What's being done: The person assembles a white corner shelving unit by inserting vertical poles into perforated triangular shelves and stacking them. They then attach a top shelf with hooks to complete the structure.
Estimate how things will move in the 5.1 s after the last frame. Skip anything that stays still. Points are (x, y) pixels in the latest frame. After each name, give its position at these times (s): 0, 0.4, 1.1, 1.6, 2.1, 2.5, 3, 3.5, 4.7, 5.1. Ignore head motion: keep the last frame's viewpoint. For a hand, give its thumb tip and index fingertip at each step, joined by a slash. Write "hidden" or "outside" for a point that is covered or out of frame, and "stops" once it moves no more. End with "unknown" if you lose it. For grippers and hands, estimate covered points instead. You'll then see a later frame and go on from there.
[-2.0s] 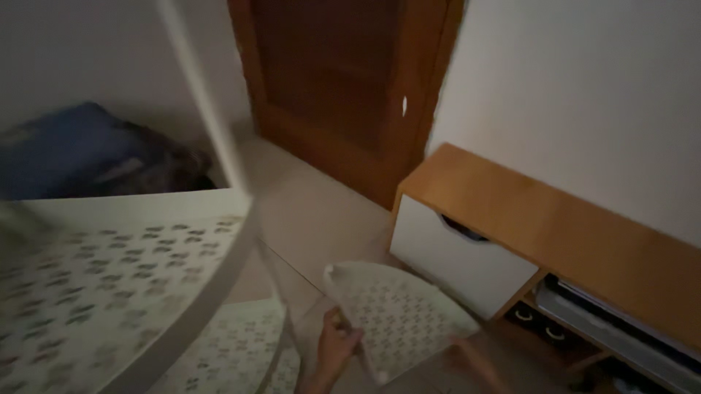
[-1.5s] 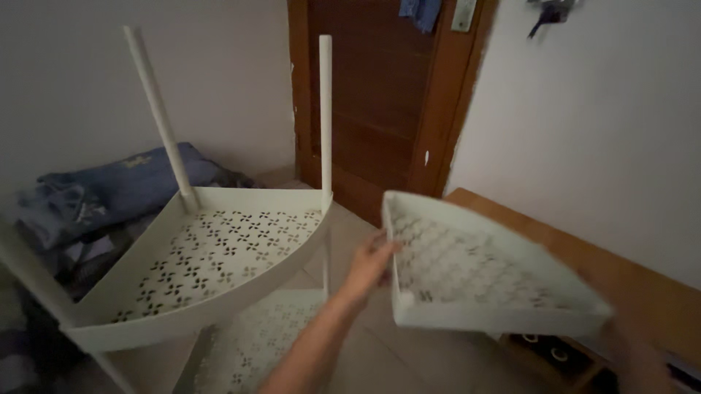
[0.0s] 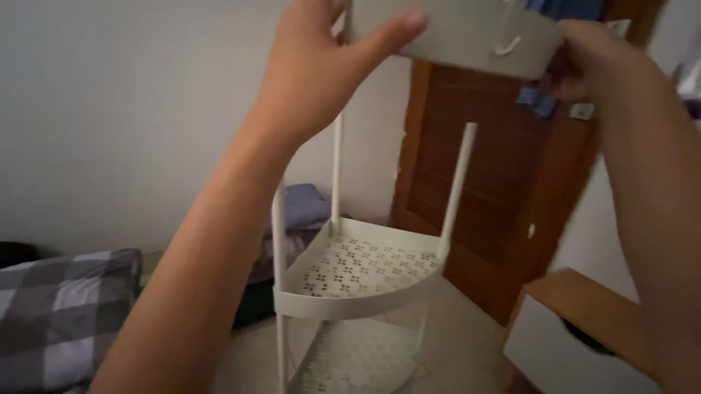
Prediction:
white triangular shelf tray with hook: (460, 35) (384, 76) (371, 95) (371, 100) (376, 91) (376, 101) (365, 92) (358, 108) (372, 114) (379, 112)
left hand: (410, 29)/outside (318, 78)/(293, 48) (305, 103)/(282, 78) (286, 109)/(277, 88) (228, 99)/(252, 61) (254, 102)/(257, 59) (309, 119)/(257, 79) (289, 127)/(244, 87) (255, 100)/(264, 87) (246, 99)/(269, 82)
right hand: (536, 34)/(534, 49) (484, 56)/(478, 68) (465, 68)/(465, 72) (471, 69)/(473, 72) (468, 70)/(477, 87) (466, 72)/(477, 82) (485, 99)/(484, 76) (476, 147)/(507, 91) (483, 148)/(493, 96) (482, 152)/(500, 98)

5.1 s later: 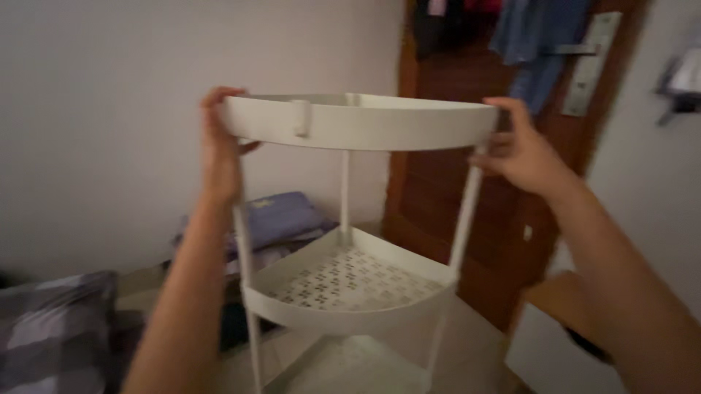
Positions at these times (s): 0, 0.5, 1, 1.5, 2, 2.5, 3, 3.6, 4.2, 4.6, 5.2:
white triangular shelf tray with hook: (359, 121) (373, 119) (379, 115) (377, 114) (377, 120) (378, 117) stops
white tiered corner shelving unit: (348, 290) (347, 275) (352, 261) (356, 258) (358, 268) (366, 275) (367, 271) (365, 272) (364, 268) (374, 273) (355, 280)
left hand: (206, 113)/(234, 91) (236, 107)/(256, 87) (259, 103)/(272, 85) (259, 105)/(268, 86) (261, 108)/(260, 91) (476, 181)/(455, 162) (501, 151)/(484, 136) (502, 150)/(486, 135) (440, 171)/(410, 154) (287, 140)/(286, 143) (289, 140)/(288, 142)
right hand: (473, 160)/(489, 101) (477, 155)/(495, 100) (480, 152)/(501, 98) (476, 150)/(495, 97) (472, 156)/(496, 100) (484, 143)/(507, 100) (492, 143)/(486, 107) (490, 143)/(489, 109) (491, 137)/(491, 100) (481, 159)/(484, 88) (295, 135)/(279, 87)

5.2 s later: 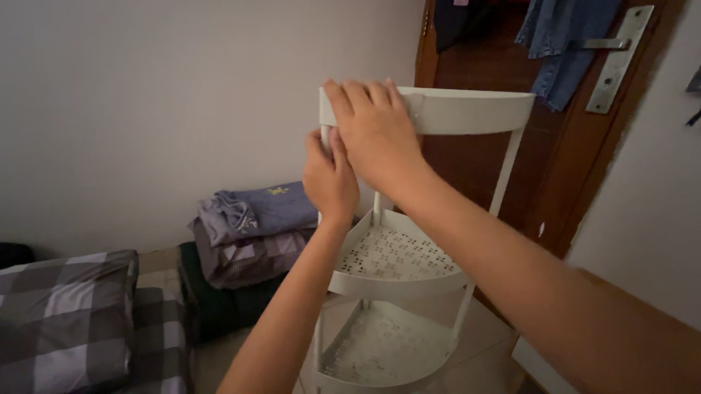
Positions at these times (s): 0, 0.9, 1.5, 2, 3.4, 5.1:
white triangular shelf tray with hook: (429, 111) (386, 111) (425, 110) (445, 111) (426, 102) (518, 359)
white tiered corner shelving unit: (394, 268) (387, 263) (398, 253) (413, 256) (411, 264) (337, 272)
left hand: (335, 132)/(331, 134) (370, 153)/(360, 143) (352, 150)/(343, 148) (365, 123)/(371, 131) (375, 124)/(363, 120) unknown
right hand: (343, 127)/(333, 80) (421, 126)/(421, 95) (494, 130)/(506, 94) (551, 97)/(551, 56) (426, 124)/(429, 87) outside

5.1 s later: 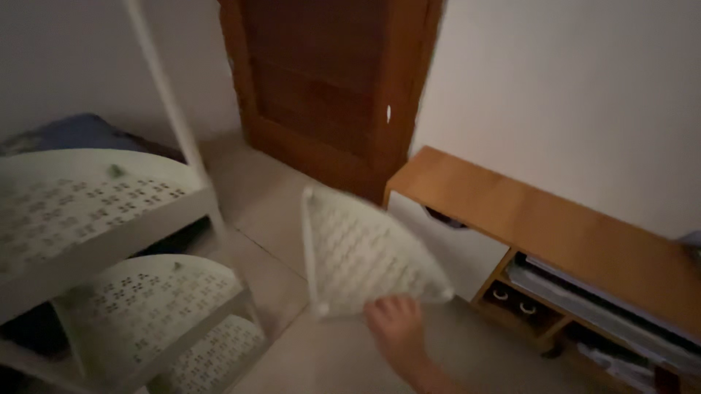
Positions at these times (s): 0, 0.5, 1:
white triangular shelf tray with hook: (364, 257) (369, 311) (359, 312)
right hand: (372, 316)/(371, 307) (366, 351)/(358, 341) (356, 312)/(356, 298)

